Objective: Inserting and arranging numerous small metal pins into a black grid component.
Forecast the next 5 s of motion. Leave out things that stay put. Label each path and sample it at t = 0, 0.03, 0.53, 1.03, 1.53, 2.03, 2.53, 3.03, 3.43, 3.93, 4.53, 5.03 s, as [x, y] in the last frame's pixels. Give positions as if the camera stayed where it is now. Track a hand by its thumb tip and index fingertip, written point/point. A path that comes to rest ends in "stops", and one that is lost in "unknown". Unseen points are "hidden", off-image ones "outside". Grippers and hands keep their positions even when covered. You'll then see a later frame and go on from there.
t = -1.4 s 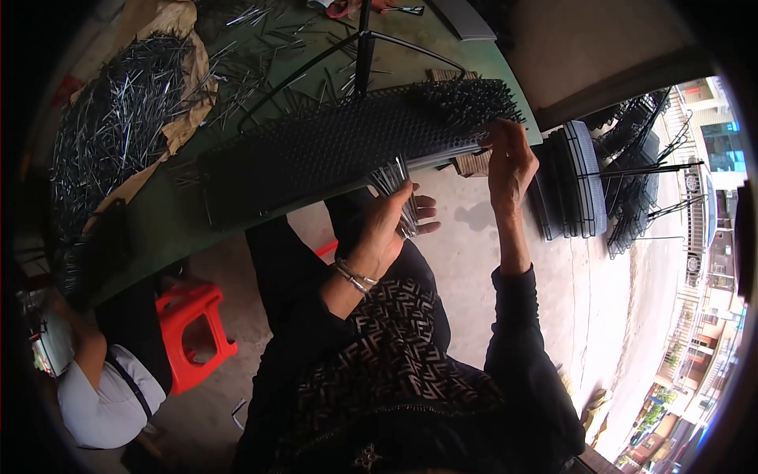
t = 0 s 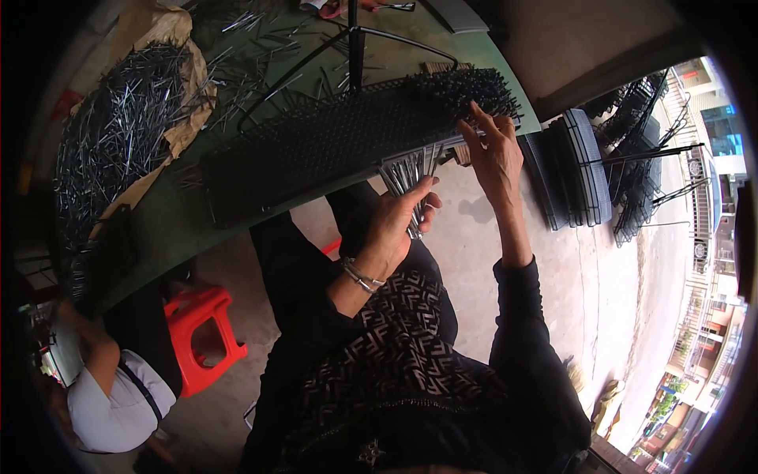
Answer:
bundle of thin metal pins: [410, 180] [410, 181] [409, 182] [411, 181] [410, 184] [409, 180] [400, 178] [399, 178] [398, 175] [400, 177] [393, 176] [388, 175]
left hand: [429, 178]/[435, 183] [430, 179]/[435, 184] [430, 181]/[435, 188] [429, 177]/[438, 184] [435, 179]/[442, 192] [430, 174]/[439, 192] [415, 166]/[429, 176] [412, 167]/[424, 174] [411, 167]/[422, 174] [414, 168]/[426, 176] [415, 168]/[424, 169] [415, 165]/[422, 165]
right hand: [472, 122]/[474, 114] [472, 124]/[475, 116] [507, 114]/[507, 110] [480, 119]/[485, 109] [439, 156]/[440, 165] [444, 159]/[440, 163] [484, 105]/[481, 100] [473, 102]/[471, 99] [458, 95]/[455, 93] [455, 100]/[458, 97] [426, 141]/[425, 149] [427, 140]/[422, 141]

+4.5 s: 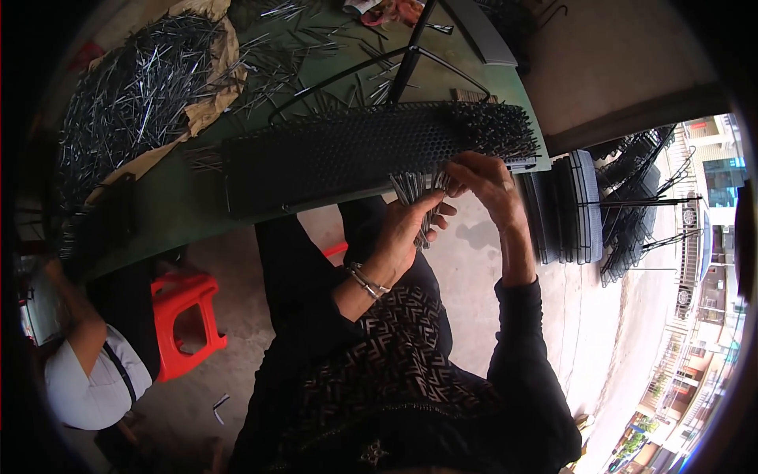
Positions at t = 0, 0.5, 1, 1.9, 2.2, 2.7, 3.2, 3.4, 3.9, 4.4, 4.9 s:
bundle of thin metal pins: [416, 196] [411, 194] [405, 191] [408, 193] [412, 191] [411, 190] [409, 191] [408, 189] [411, 189] [413, 187] [401, 184]
left hand: [439, 191]/[445, 193] [439, 188]/[444, 189] [429, 178]/[435, 183] [422, 182]/[432, 189] [431, 182]/[441, 188] [436, 184]/[443, 188] [419, 182]/[430, 193] [422, 184]/[432, 192] [435, 184]/[441, 187] [437, 187]/[441, 188] [430, 178]/[435, 181]
right hand: [453, 168]/[449, 174] [453, 166]/[448, 166] [494, 129]/[491, 127] [475, 122]/[475, 115] [476, 130]/[480, 114] [455, 154]/[448, 161] [481, 109]/[476, 104] [462, 116]/[463, 109] [440, 158]/[436, 162] [445, 164]/[443, 168] [449, 155]/[442, 156]

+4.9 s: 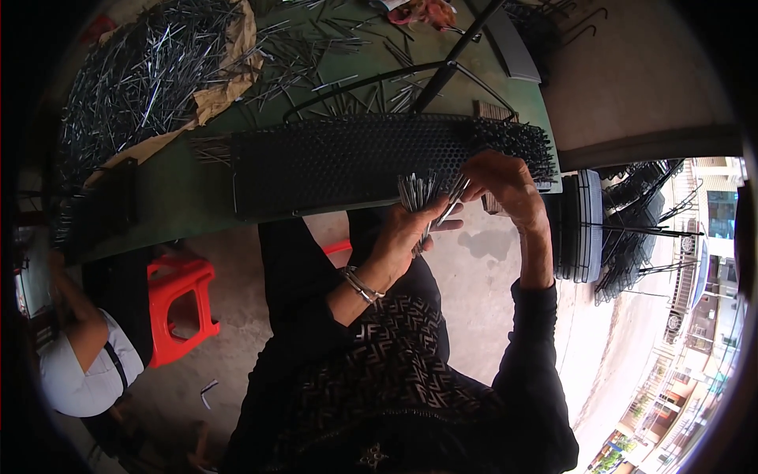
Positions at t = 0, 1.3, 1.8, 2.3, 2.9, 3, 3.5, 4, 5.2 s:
bundle of thin metal pins: [417, 199] [418, 206] [425, 203] [415, 202] [419, 201] [420, 200] [428, 213] [431, 211] [423, 205]
left hand: [447, 197]/[451, 199] [430, 200]/[441, 206] [445, 195]/[454, 204] [434, 196]/[440, 200] [433, 201]/[445, 206] [436, 198]/[447, 204] [447, 212]/[454, 215] [451, 217]/[459, 216] [437, 206]/[447, 212]
right hand: [469, 175]/[462, 175] [472, 115]/[471, 110] [454, 176]/[450, 182] [504, 132]/[499, 128] [464, 113]/[467, 104] [464, 116]/[470, 105] [466, 181]/[462, 191] [467, 187]/[459, 188] [496, 125]/[494, 122]

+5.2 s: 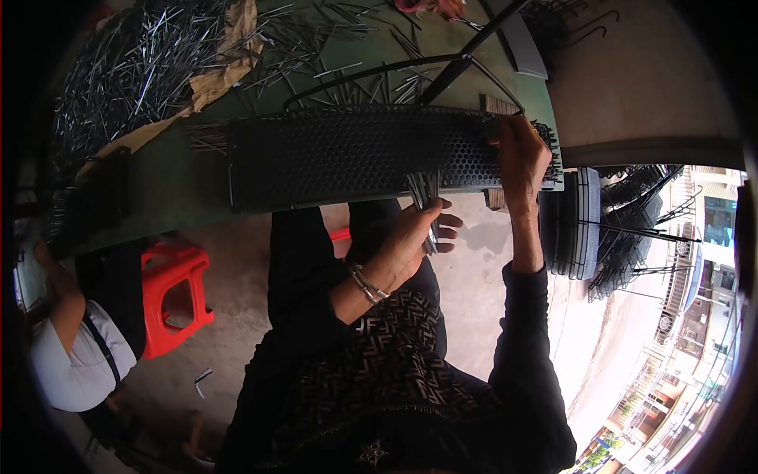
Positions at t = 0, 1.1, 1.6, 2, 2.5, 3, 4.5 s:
bundle of thin metal pins: [425, 199] [423, 193] [430, 196] [424, 196] [428, 203] [429, 200] [443, 206]
left hand: [440, 201]/[450, 207] [442, 193]/[450, 203] [450, 199]/[457, 205] [446, 198]/[452, 202] [443, 201]/[455, 209] [441, 199]/[453, 208] [465, 218]/[470, 226]
right hand: [504, 122]/[502, 119] [489, 125]/[488, 120] [462, 179]/[458, 182] [522, 151]/[518, 147] [517, 139]/[513, 132] [507, 137]/[504, 133] [488, 193]/[479, 191]

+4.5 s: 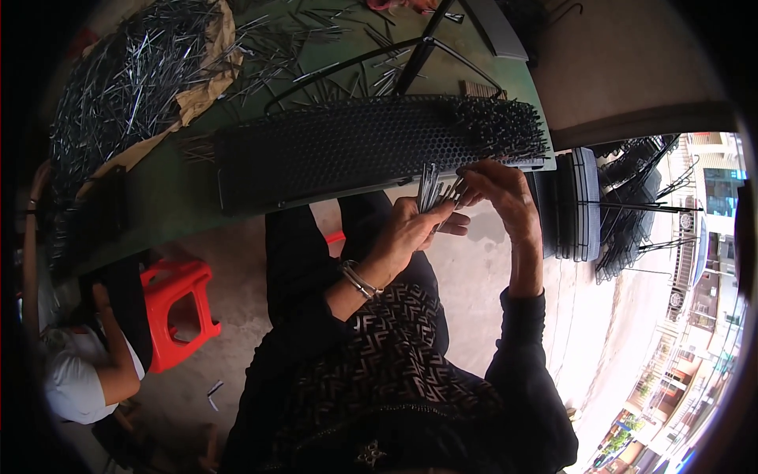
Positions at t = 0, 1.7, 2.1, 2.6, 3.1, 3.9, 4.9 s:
left hand: [452, 201]/[459, 210] [424, 185]/[438, 193] [435, 186]/[448, 195] [443, 189]/[455, 197] [455, 197]/[462, 211] [427, 187]/[440, 197] [439, 191]/[446, 200]
right hand: [473, 174]/[464, 174] [497, 141]/[495, 136] [489, 134]/[488, 127] [478, 150]/[476, 137] [468, 186]/[461, 185] [522, 157]/[520, 151] [491, 151]/[494, 142]

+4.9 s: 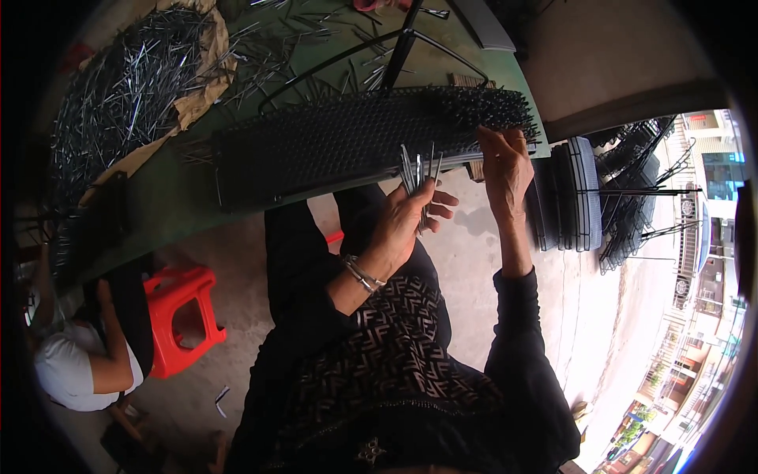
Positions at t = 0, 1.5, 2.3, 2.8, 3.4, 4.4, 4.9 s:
left hand: [431, 179]/[440, 188] [425, 178]/[437, 180] [430, 176]/[444, 181] [430, 175]/[443, 187] [444, 183]/[454, 190] [416, 169]/[429, 188] [422, 170]/[437, 190]
right hand: [481, 138]/[484, 129] [511, 141]/[509, 135] [488, 132]/[486, 126] [478, 137]/[482, 124] [456, 166]/[451, 169] [496, 126]/[492, 121] [493, 126]/[490, 122]

